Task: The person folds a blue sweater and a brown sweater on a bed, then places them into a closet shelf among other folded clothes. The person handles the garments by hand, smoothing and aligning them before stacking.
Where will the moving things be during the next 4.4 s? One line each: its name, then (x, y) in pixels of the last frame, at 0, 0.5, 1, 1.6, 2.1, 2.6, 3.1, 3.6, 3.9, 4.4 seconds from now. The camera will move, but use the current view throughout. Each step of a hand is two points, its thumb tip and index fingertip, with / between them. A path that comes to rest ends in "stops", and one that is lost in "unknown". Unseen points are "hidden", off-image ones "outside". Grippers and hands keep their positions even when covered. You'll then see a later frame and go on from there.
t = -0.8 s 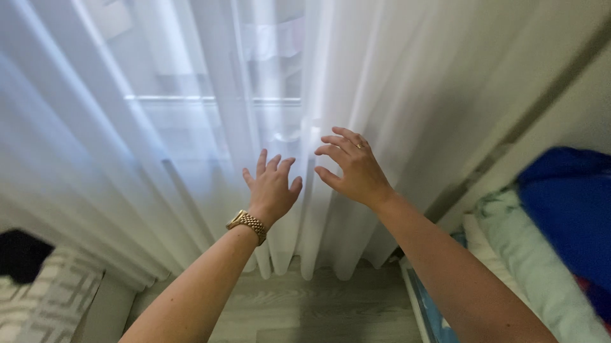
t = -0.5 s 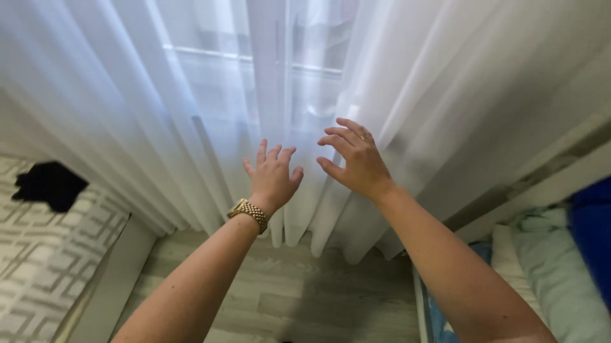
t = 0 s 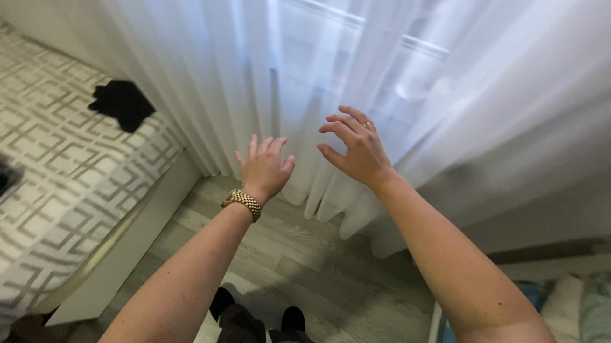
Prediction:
dark green sweater: (4, 178) (4, 178) (4, 178) (4, 178) (4, 178) (4, 178) (4, 178) (31, 177) (47, 177) (74, 163)
left hand: (292, 158)/(285, 141) (213, 179)/(206, 166) (153, 188)/(148, 180) (104, 197)/(98, 193) (89, 198)/(84, 199) (87, 201)/(84, 204) (83, 197)/(83, 202) (75, 203)/(87, 211) (108, 204)/(113, 210) (149, 198)/(144, 211)
right hand: (322, 145)/(322, 133) (234, 160)/(231, 148) (166, 162)/(162, 152) (115, 165)/(110, 156) (104, 166)/(99, 159) (101, 172)/(97, 166) (110, 183)/(105, 177) (120, 189)/(117, 183) (119, 187)/(119, 180) (139, 175)/(153, 178)

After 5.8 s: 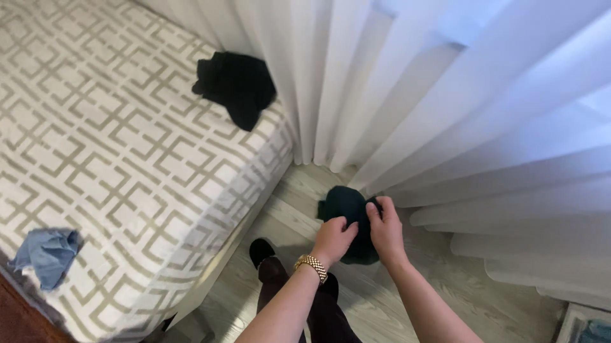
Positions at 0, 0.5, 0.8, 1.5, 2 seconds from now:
dark green sweater: (347, 217) (407, 220) (429, 209) (470, 220) (487, 237)
left hand: (359, 226)/(345, 238) (425, 253)/(406, 201) (424, 230)/(419, 186) (365, 171)/(374, 153) (383, 170)/(367, 167)
right hand: (372, 206)/(372, 205) (424, 214)/(419, 215) (447, 216)/(439, 218) (572, 220)/(565, 223) (610, 243)/(595, 246)

